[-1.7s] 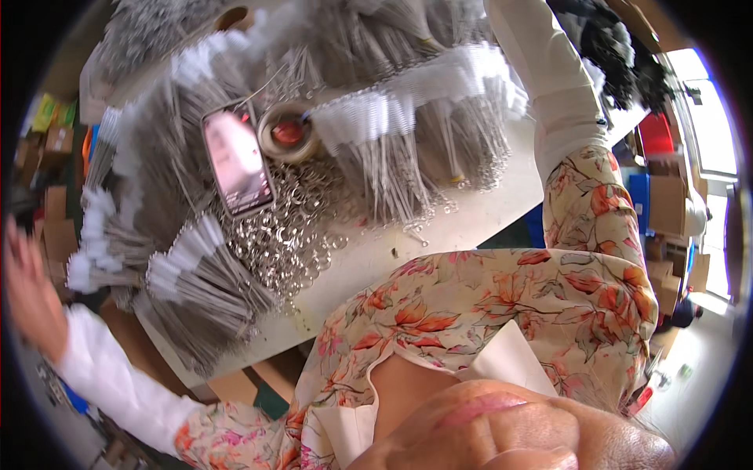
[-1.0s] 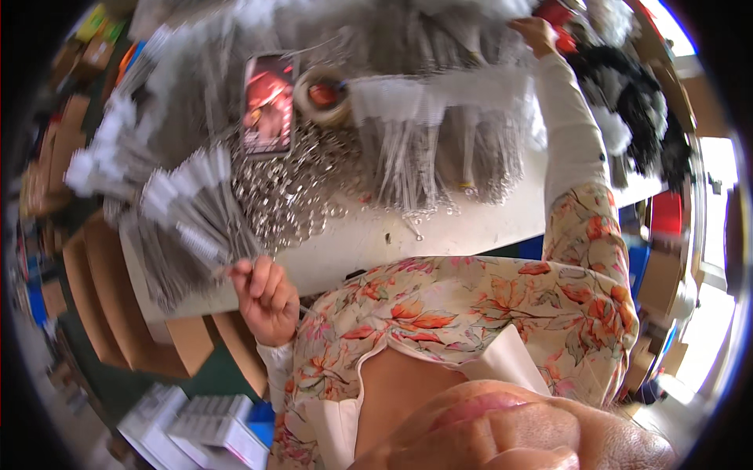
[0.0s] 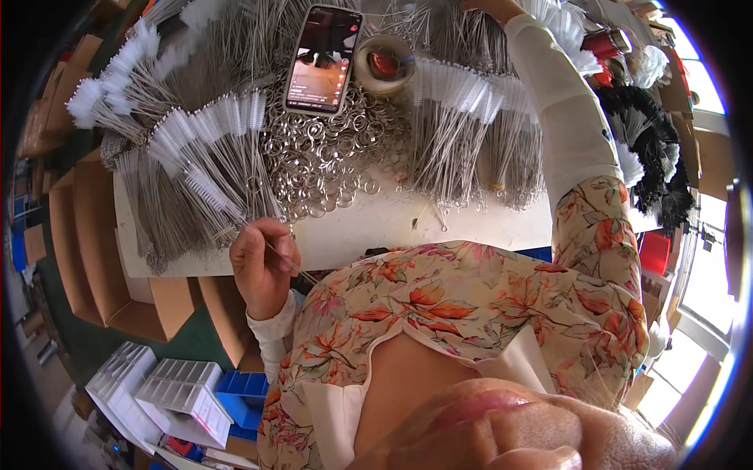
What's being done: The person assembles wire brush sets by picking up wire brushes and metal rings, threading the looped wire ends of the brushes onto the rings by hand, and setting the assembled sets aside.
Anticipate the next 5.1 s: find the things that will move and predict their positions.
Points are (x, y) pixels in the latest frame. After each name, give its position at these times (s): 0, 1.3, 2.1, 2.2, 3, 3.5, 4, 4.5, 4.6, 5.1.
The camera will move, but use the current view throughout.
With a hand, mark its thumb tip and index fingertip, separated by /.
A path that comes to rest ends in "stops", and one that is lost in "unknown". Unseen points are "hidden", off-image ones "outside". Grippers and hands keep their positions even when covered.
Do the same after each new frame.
bunch of white-bristled wire brushes: (244, 223) (247, 212) (405, 232) (409, 227) (469, 238) (499, 233) (448, 208) (434, 228) (440, 230) (426, 235)
silver metal ring: hidden hidden hidden hidden hidden (361, 157) (362, 159) (393, 204) (397, 217) (384, 230)
left hand: (247, 230)/(282, 232) (260, 224)/(288, 214) (415, 203)/(422, 190) (421, 203)/(435, 190) (426, 235)/(431, 219) (364, 161)/(353, 156) (360, 152)/(353, 162) (381, 196)/(388, 190) (378, 211)/(389, 200) (376, 230)/(381, 206)
right hand: (465, 5)/(472, 3) outside (448, 147)/(424, 147) (457, 140)/(440, 139) (453, 248)/(444, 255) (449, 233)/(452, 231) (414, 202)/(409, 198) (400, 237)/(396, 226) (397, 249)/(396, 241) (404, 253)/(399, 240)

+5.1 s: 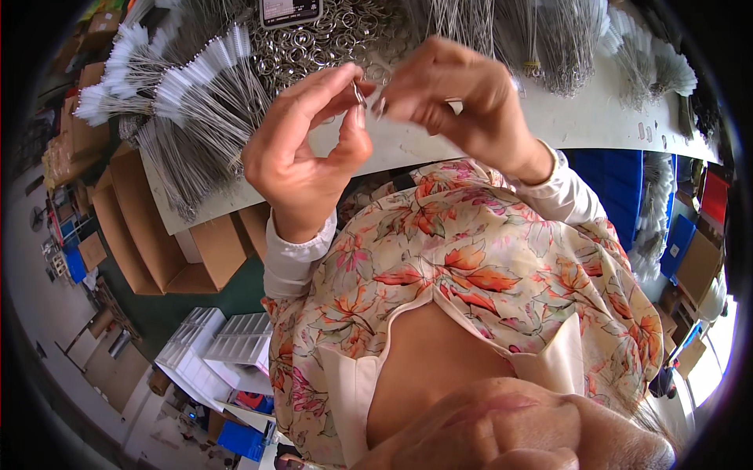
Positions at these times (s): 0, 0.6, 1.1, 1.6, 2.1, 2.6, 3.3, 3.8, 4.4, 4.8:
bunch of white-bristled wire brushes: (438, 108) (395, 97) (443, 119) (453, 117) stops
silver metal ring: (359, 94) (347, 89) (365, 146) stops
bunch of thin wire brushes: hidden hidden hidden (187, 86) (166, 140) (135, 171) (217, 118) (385, 66) (428, 95) (422, 102)
left hand: (358, 101)/(346, 66) (335, 95)/(336, 59) (248, 86)/(235, 97) (187, 83)/(193, 80) (181, 143)/(176, 148) (142, 162)/(144, 160) (294, 88)/(305, 91) (398, 78)/(416, 75) (420, 109)/(456, 122) (413, 116)/(449, 130)
right hand: (397, 122)/(386, 107) (370, 102)/(372, 106) (395, 142)/(379, 135) outside outside (652, 36)/(642, 29) (614, 39)/(617, 41) unknown

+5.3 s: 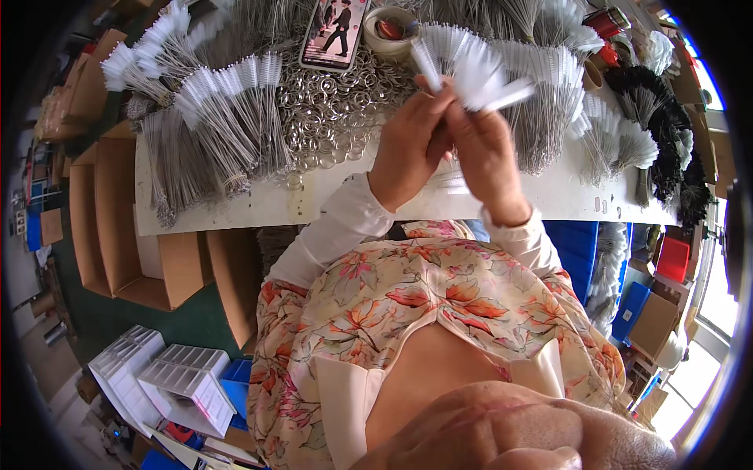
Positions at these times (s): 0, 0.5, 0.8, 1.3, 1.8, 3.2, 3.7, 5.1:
bunch of white-bristled wire brushes: (445, 184) hidden hidden hidden (420, 181) (414, 159) (419, 159) (407, 156)
silver metal ring: (356, 193) (356, 193) (356, 193) (356, 193) (353, 191) (377, 137) (386, 119) (389, 121)
bunch of thin wire brushes: (456, 112) (472, 155) (485, 171) (474, 207) (513, 209) (436, 155) (432, 144) (444, 160)
left hand: (448, 129)/(455, 98) (455, 154)/(470, 128) (485, 211)/(472, 93) (455, 217)/(455, 196) (354, 188)/(346, 185) (368, 150)/(370, 115) (369, 126)/(378, 90) (378, 125)/(383, 115)
right hand: (447, 113)/(430, 100) (508, 92)/(494, 88) (438, 171)/(434, 170) (451, 201)/(444, 211) (462, 198)/(465, 195) (416, 133)/(402, 139) (414, 112)/(400, 122) (420, 143)/(408, 143)

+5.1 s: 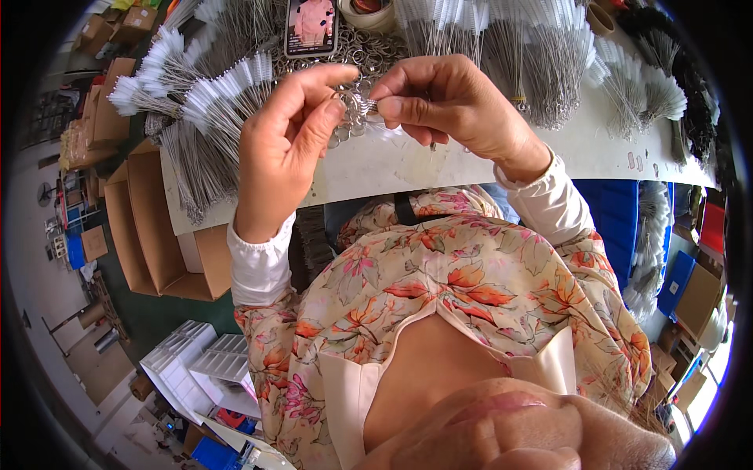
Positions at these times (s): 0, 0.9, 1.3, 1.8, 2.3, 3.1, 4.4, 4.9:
bunch of white-bristled wire brushes: (386, 125) (355, 138) (346, 150) hidden hidden hidden hidden hidden
silver metal ring: (351, 94) (346, 103) (323, 100) (339, 128) (257, 217) hidden hidden hidden
bunch of thin wire brushes: (418, 122) (402, 119) (363, 134) hidden hidden hidden hidden hidden
left hand: (340, 100)/(347, 90) (346, 100)/(353, 90) (295, 81)/(323, 72) (345, 115)/(352, 108) (260, 220)/(261, 209) (295, 216)/(292, 211) outside outside/(254, 4)
right hand: (384, 109)/(377, 112) (384, 105)/(372, 105) (358, 108)/(347, 98) (360, 133)/(359, 126) (374, 168)/(363, 177) (417, 90)/(405, 97) outside outside

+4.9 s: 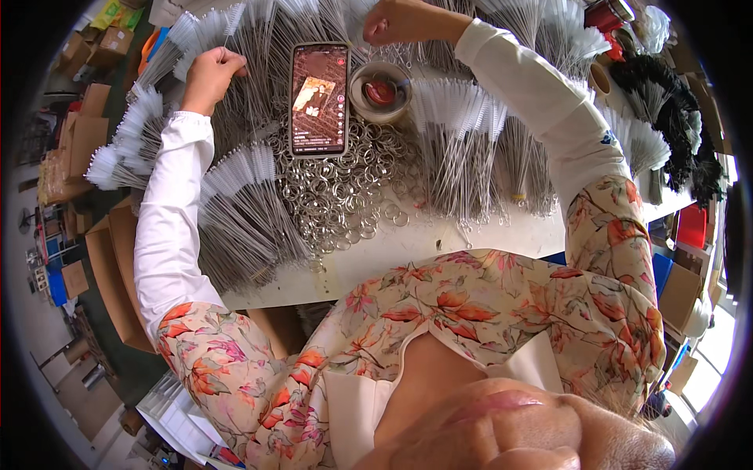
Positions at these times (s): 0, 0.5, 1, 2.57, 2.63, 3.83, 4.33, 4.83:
bunch of white-bristled wire brushes: hidden (151, 39) (208, 243) (356, 253) (358, 249) (322, 252) (311, 257) (313, 236)
wire brush with thick white head: hidden hidden (462, 217) (424, 211) (426, 210) hidden hidden hidden
left hand: (242, 57)/(240, 63) (165, 27)/(169, 24) (262, 242)/(252, 188) (387, 252)/(395, 239) (389, 250)/(398, 239) (332, 265)/(348, 259) (321, 267)/(341, 265) (328, 256)/(346, 252)
right hand: (377, 39)/(372, 36) outside (393, 171)/(375, 184) (392, 227)/(398, 229) (392, 230)/(396, 227) (573, 0)/(576, 2) (456, 9)/(462, 2) outside

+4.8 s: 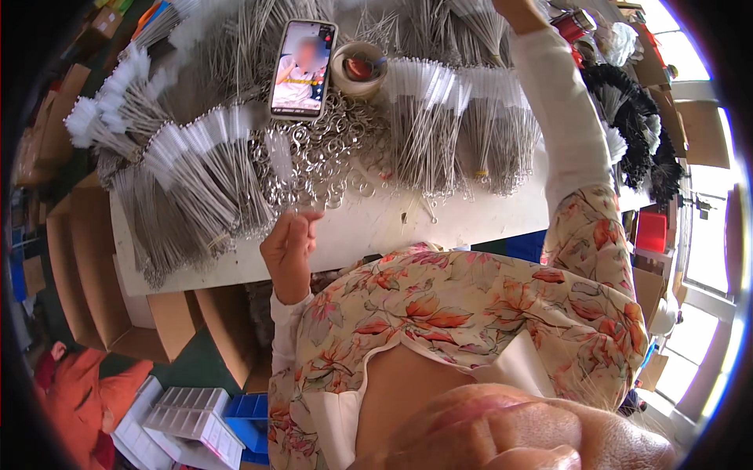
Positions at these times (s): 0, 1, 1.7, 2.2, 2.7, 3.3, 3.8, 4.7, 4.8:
bunch of white-bristled wire brushes: (286, 194) (460, 218) (516, 226) (490, 253) (456, 264) (459, 269) (443, 273) (440, 291) (440, 291)
silver metal ring: hidden hidden hidden (443, 229) (447, 261) (432, 265) (425, 267) (402, 294) (402, 294)
left hand: (299, 215)/(317, 215) (396, 236)/(398, 220) (371, 204)/(375, 189) (367, 182)/(365, 177) (367, 204)/(374, 194) (348, 224)/(350, 195) (345, 215)/(348, 189) (237, 154)/(226, 155) (225, 159)/(218, 163)
right hand: outside (477, 201)/(478, 204) (447, 230)/(448, 230) (406, 206)/(391, 204) (385, 237)/(381, 230) (384, 235)/(378, 229) (371, 212)/(364, 214) (494, 353)/(440, 393) (480, 430)/(448, 468)

